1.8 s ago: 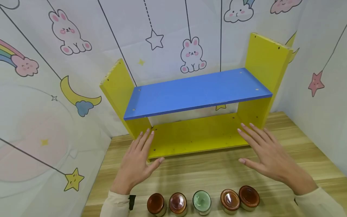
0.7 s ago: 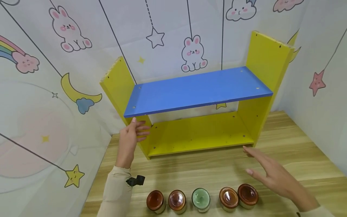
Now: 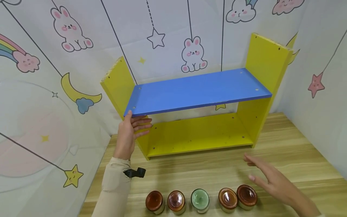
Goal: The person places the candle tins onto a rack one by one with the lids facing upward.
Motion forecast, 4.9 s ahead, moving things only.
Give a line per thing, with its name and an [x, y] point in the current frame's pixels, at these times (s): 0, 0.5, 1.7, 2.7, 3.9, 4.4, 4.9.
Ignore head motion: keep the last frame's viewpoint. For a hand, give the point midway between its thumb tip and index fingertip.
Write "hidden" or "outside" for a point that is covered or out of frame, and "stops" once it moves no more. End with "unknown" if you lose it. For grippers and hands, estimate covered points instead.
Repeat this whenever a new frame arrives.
right hand: [242, 164] [243, 167] [246, 172] [247, 183] [244, 187] [243, 188] [243, 190]

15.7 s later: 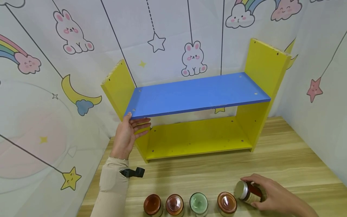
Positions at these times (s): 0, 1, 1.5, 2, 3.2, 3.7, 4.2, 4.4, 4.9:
amber candle jar with silver lid: [248, 192] [248, 190] [248, 191] [248, 191] [247, 191] [247, 191] [247, 189] [247, 187] [247, 182]
right hand: [241, 189] [241, 188] [241, 188] [245, 186] [243, 186] [243, 186] [243, 183] [243, 181] [243, 175]

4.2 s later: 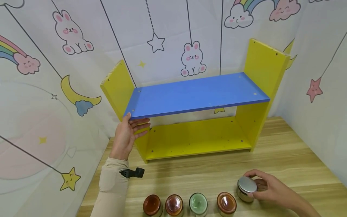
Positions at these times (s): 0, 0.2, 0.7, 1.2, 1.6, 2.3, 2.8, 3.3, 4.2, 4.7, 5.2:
amber candle jar with silver lid: [247, 189] [247, 187] [246, 182] [246, 175] [246, 165] [244, 153] [244, 144] [245, 135] [246, 122] [246, 115] [246, 109]
right hand: [242, 183] [242, 182] [242, 175] [241, 168] [241, 159] [240, 147] [241, 137] [242, 129] [244, 116] [243, 108] [243, 103]

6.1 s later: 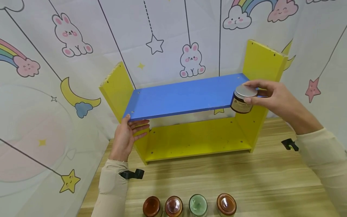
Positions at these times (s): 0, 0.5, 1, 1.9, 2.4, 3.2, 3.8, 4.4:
amber candle jar with silver lid: [243, 99] [240, 95] [239, 92] [236, 89] [235, 86] [235, 82] stops
right hand: [240, 93] [237, 89] [234, 85] [227, 80] [227, 78] [227, 75] [227, 74] [231, 65]

